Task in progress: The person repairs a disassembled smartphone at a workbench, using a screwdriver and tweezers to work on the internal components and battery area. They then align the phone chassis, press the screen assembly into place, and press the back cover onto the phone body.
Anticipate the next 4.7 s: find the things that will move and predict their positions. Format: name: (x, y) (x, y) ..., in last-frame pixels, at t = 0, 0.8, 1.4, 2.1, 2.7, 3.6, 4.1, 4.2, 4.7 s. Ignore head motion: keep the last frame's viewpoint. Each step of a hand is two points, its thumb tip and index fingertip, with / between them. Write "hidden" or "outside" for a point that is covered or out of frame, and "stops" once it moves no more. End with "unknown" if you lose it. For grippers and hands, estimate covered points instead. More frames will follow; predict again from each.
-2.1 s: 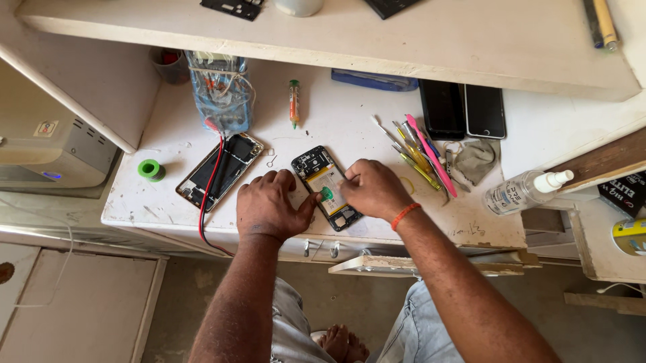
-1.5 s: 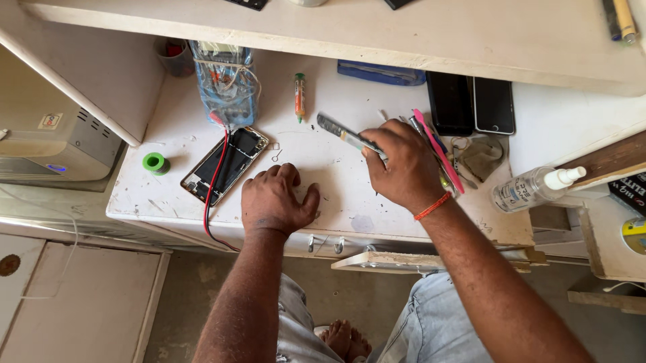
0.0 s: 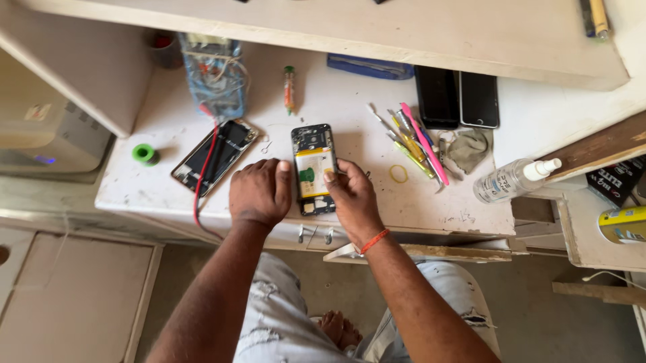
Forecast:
open smartphone with exposed battery: (315, 169) (323, 169) (324, 170) (320, 178) (324, 187) (323, 186) (326, 182) (326, 180) (310, 159)
left hand: (285, 163)/(281, 173) (320, 174)/(311, 172) (312, 154)/(312, 165) (313, 174)/(313, 161) (314, 183)/(316, 172) (313, 182)/(312, 168) (319, 186)/(313, 175) (321, 188)/(312, 180) (310, 164)/(302, 161)
right hand: (326, 176)/(324, 164) (332, 166)/(332, 170) (333, 166)/(332, 173) (328, 156)/(321, 161) (341, 169)/(328, 170) (333, 168)/(324, 171) (340, 164)/(331, 167) (342, 163)/(332, 166) (329, 175)/(321, 169)

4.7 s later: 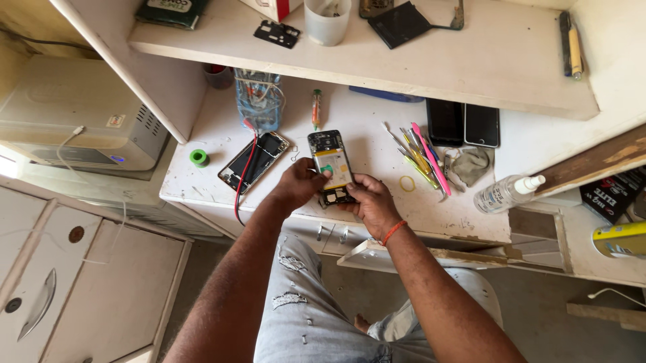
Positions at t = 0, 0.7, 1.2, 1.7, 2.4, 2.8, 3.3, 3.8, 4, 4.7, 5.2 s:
open smartphone with exposed battery: (332, 168) (339, 163) stops
left hand: (332, 173)/(325, 171) (339, 194)/(330, 178) stops

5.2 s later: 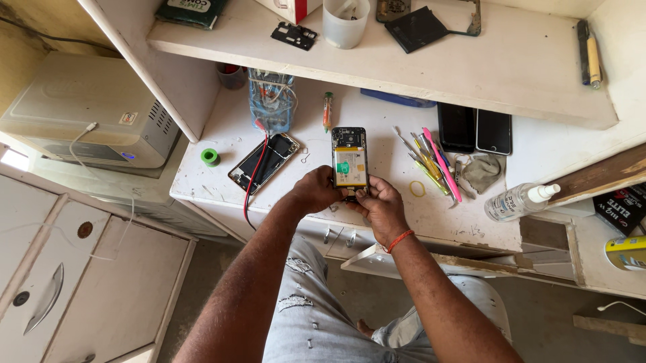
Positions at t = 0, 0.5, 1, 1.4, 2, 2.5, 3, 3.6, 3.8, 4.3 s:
left hand: (346, 195)/(335, 181) (346, 162)/(337, 160) (342, 161)/(346, 163) (336, 155)/(345, 165) (335, 159)/(343, 162) (329, 166)/(340, 163) (331, 166)/(337, 167) stops
right hand: (359, 192)/(356, 178) (360, 194)/(359, 179) (369, 193)/(364, 185) stops

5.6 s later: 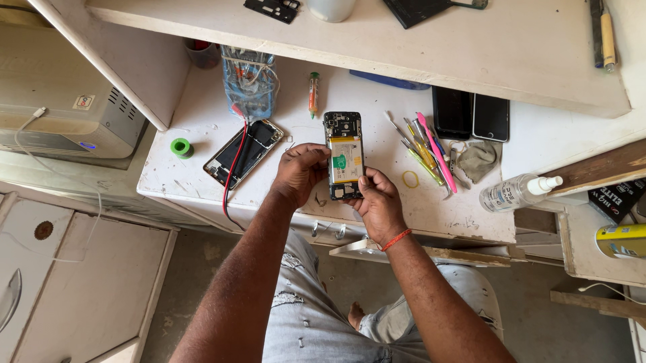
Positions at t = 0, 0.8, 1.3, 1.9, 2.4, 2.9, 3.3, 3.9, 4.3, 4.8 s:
gold-edged phone back cover with black interior: (243, 154) (243, 154) (243, 154) (243, 154) (243, 154) (243, 154) (245, 142) (246, 143) (256, 138) (297, 135)
left hand: (324, 151)/(326, 153) (331, 156)/(326, 140) (323, 156)/(319, 135) (349, 138)/(343, 124) (369, 131)/(372, 119) (272, 142)/(259, 129) (262, 155)/(259, 150) (255, 157)/(251, 154) (261, 148)/(255, 148) (294, 145)/(293, 148)
right hand: (363, 178)/(354, 171) (363, 173)/(354, 169) (350, 174)/(350, 172) (371, 155)/(365, 157) (398, 138)/(393, 118) (370, 191)/(373, 178) (360, 184)/(359, 173) (357, 193)/(356, 184) (355, 193)/(353, 184) (335, 182)/(330, 165)

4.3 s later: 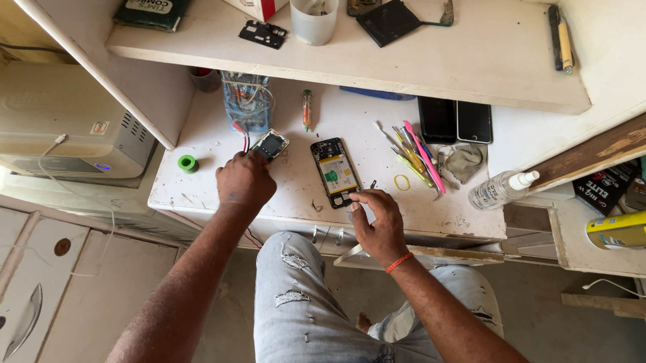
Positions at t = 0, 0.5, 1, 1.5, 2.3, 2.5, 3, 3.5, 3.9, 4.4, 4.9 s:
gold-edged phone back cover with black interior: (256, 158) (293, 154) (326, 158) (340, 157) (348, 152) (346, 153) (344, 158) stops
left hand: (263, 167)/(258, 167) (295, 162)/(294, 165) (341, 186)/(337, 176) (345, 188)/(349, 170) (329, 168)/(310, 161) (342, 176)/(339, 183) stops
right hand: (355, 206)/(353, 197) (335, 196)/(330, 180) (346, 178)/(341, 177) (359, 172)/(354, 173) (366, 166)/(361, 167) (364, 166)/(359, 168) (358, 174)/(355, 176) (364, 183)/(366, 176) (355, 182)/(351, 171) (359, 181)/(359, 175) (360, 181)/(360, 173)

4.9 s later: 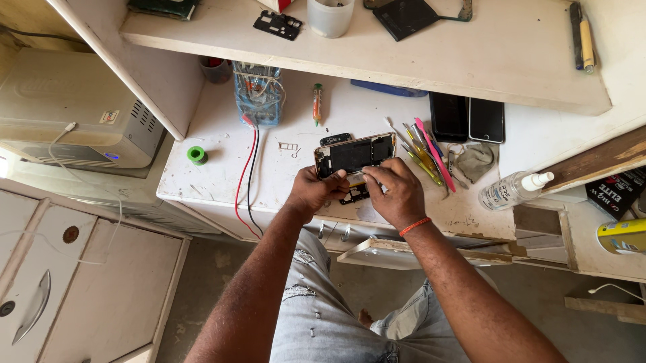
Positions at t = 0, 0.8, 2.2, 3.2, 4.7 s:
open smartphone with exposed battery: (350, 188) (350, 188) (350, 188) (350, 188) (340, 171)
gold-edged phone back cover with black interior: (355, 156) (357, 157) (346, 150) (328, 138) (325, 147)
left hand: (345, 171)/(343, 179) (347, 171)/(345, 180) (338, 167)/(338, 175) (325, 156)/(326, 163) (321, 166)/(325, 168)
right hand: (366, 178)/(367, 170) (370, 177)/(367, 173) (388, 188)/(384, 178) (381, 188)/(377, 174) (350, 166)/(356, 172)

